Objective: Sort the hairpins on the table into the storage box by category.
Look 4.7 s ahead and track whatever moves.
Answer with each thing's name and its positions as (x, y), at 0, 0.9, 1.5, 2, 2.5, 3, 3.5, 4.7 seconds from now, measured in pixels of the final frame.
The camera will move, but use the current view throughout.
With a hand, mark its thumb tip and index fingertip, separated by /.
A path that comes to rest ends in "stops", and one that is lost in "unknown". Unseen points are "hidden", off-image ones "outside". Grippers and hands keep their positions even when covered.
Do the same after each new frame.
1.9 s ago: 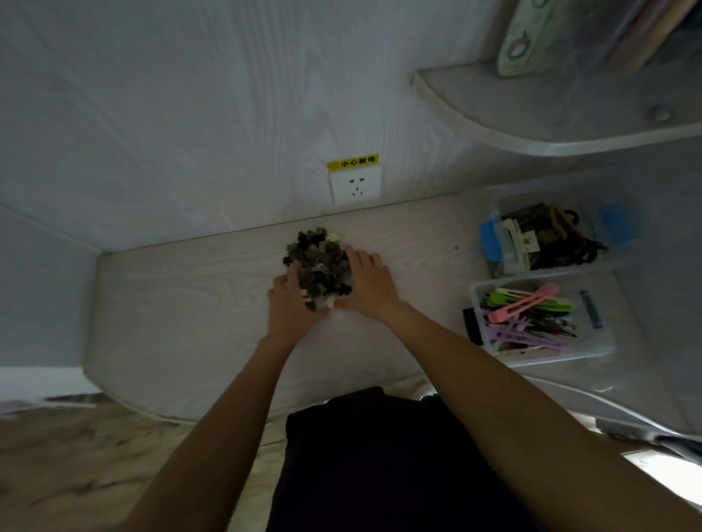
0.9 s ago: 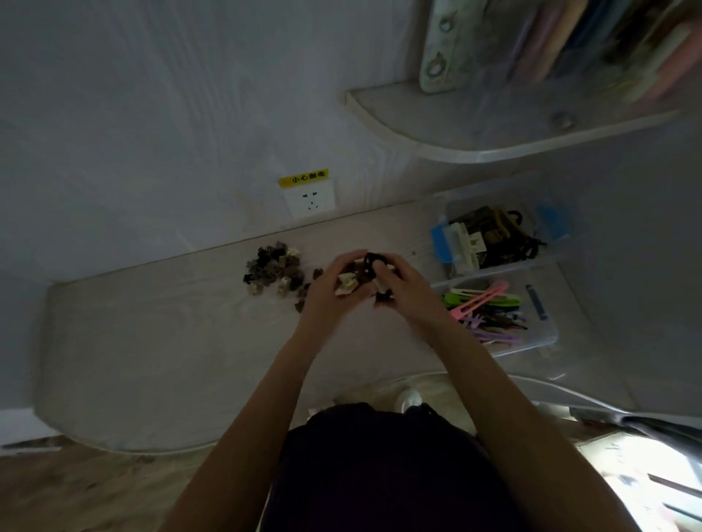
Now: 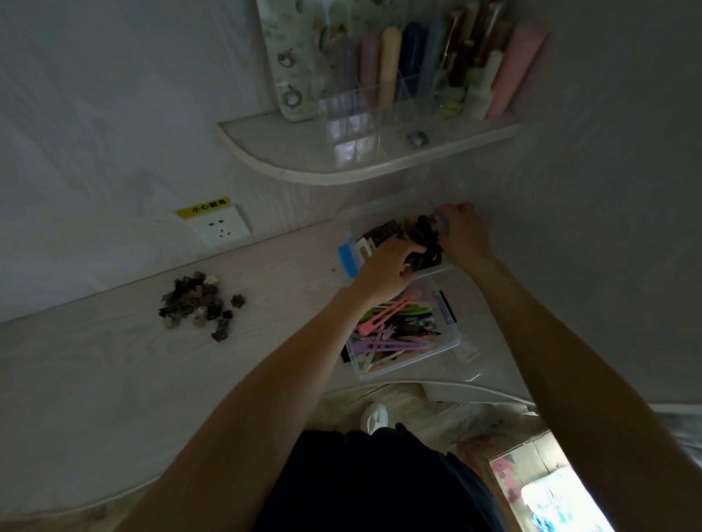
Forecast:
bunch of small dark and beige hair clips: (203, 314) (203, 314) (206, 321) (203, 316) (206, 315) (245, 292) (401, 237) hidden
left hand: (412, 265)/(422, 245) (178, 346)/(135, 310) (206, 336)/(195, 302) (204, 332)/(197, 300) (196, 327)/(198, 308) (230, 292)/(235, 287) (380, 233)/(388, 226) (208, 297)/(197, 274)
right hand: (445, 232)/(436, 212) (215, 350)/(220, 288) (203, 337)/(214, 308) (199, 332)/(210, 300) (198, 329)/(207, 299) (239, 296)/(240, 275) (399, 246)/(406, 224) (200, 305)/(205, 269)

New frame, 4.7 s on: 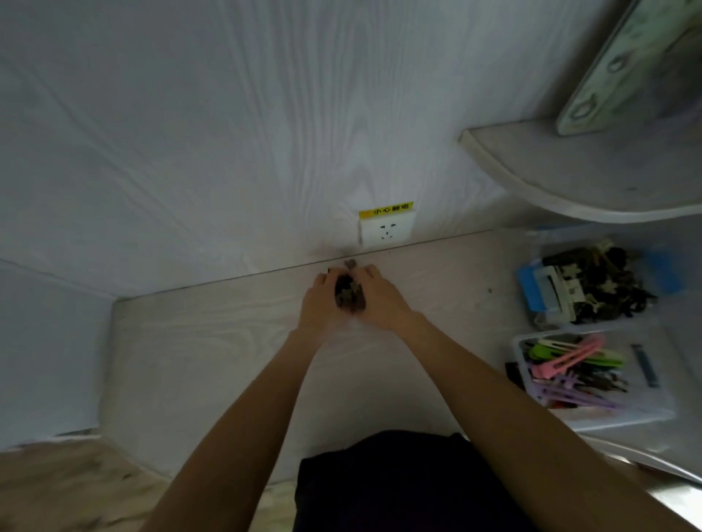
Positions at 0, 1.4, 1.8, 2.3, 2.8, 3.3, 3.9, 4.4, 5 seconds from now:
bunch of small dark and beige hair clips: (349, 293) (642, 271) hidden hidden hidden hidden hidden hidden hidden
small black hair clip: hidden (335, 272) (335, 272) (335, 272) (335, 272) (335, 272) (336, 276) (389, 323) hidden
small grey-brown hair clip: (350, 263) (350, 263) (350, 263) (350, 263) (350, 263) (350, 263) (383, 294) (416, 324) hidden
small grey-brown hair clip: hidden (343, 309) (343, 309) (343, 309) (343, 309) (343, 309) (343, 309) (426, 332) hidden
left hand: (358, 300)/(346, 272) (630, 283)/(632, 259) (593, 304)/(590, 299) (600, 305)/(604, 279) (596, 292)/(602, 279) (419, 312)/(428, 291) (350, 302)/(339, 271) (388, 330)/(395, 315) (618, 283)/(626, 261)
right hand: (348, 307)/(352, 268) (646, 285)/(663, 250) (647, 292)/(636, 274) (666, 292)/(659, 272) (648, 267)/(642, 251) (492, 320)/(481, 300) (358, 289)/(345, 264) (411, 325)/(410, 319) (683, 293)/(682, 263)

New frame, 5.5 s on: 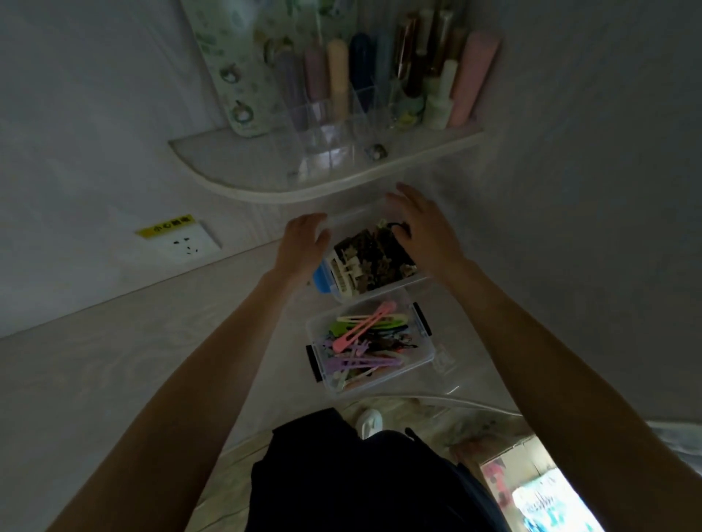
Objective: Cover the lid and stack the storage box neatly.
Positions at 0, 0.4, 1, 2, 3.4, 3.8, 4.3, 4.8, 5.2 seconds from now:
clear storage box with blue latches: (373, 261) (373, 261) (377, 262) (356, 257) (345, 255) stops
clear lid with blue handle: (356, 216) (374, 219) (375, 245) (355, 242) (344, 240) stops
clear black-latched box of colorful hairpins: (369, 344) (369, 344) (369, 344) (369, 344) (369, 344) (369, 344) (369, 344) (331, 350) (329, 351)
clear lid with bear sticker: (411, 375) (411, 375) (411, 375) (411, 375) (382, 386) (352, 381) (323, 348) (331, 342) (329, 343)
left hand: (327, 228)/(323, 211) (342, 245)/(347, 227) (345, 272)/(314, 245) (316, 270)/(280, 249) (333, 381)/(341, 374) (295, 374)/(299, 363) (285, 360)/(271, 336) (288, 358)/(269, 327) (284, 360)/(284, 359)
right hand: (397, 225)/(389, 194) (420, 217)/(412, 201) (423, 252)/(435, 232) (399, 253)/(416, 232) (428, 377)/(433, 369) (416, 384)/(421, 377) (363, 369)/(367, 365) (378, 350)/(396, 329) (382, 347)/(386, 345)

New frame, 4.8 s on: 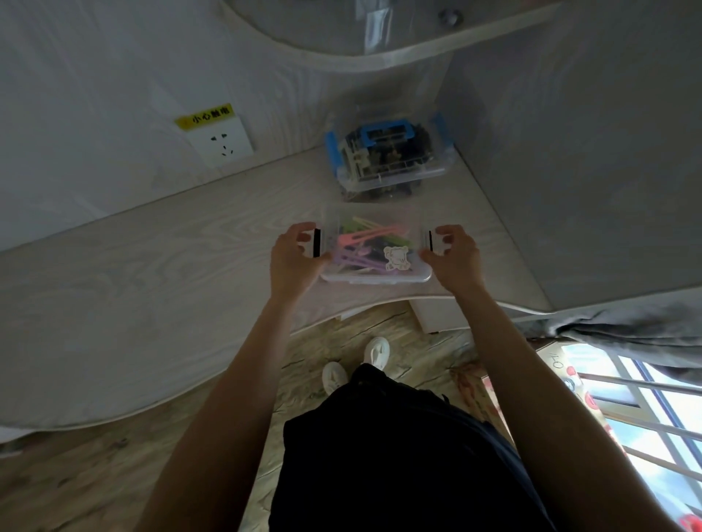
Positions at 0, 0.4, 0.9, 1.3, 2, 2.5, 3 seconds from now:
clear storage box with blue latches: (388, 156) (388, 156) (388, 156) (389, 160) (390, 168) (423, 137) (423, 138)
clear black-latched box of colorful hairpins: (374, 250) (375, 249) (387, 245) (403, 164) (399, 130) (438, 103) (437, 101)
clear lid with bear sticker: (374, 242) (374, 242) (385, 237) (399, 143) (398, 109) (442, 83) (440, 81)
left hand: (335, 254)/(314, 227) (333, 255)/(336, 251) (341, 251)/(332, 229) (363, 167)/(350, 152) (346, 175)/(341, 163) (391, 153)/(371, 141) (373, 145)/(362, 140)
right hand: (420, 250)/(436, 232) (425, 246)/(426, 246) (437, 251)/(445, 227) (470, 148)/(469, 128) (438, 188)/(428, 169) (451, 162)/(458, 132) (459, 150)/(466, 132)

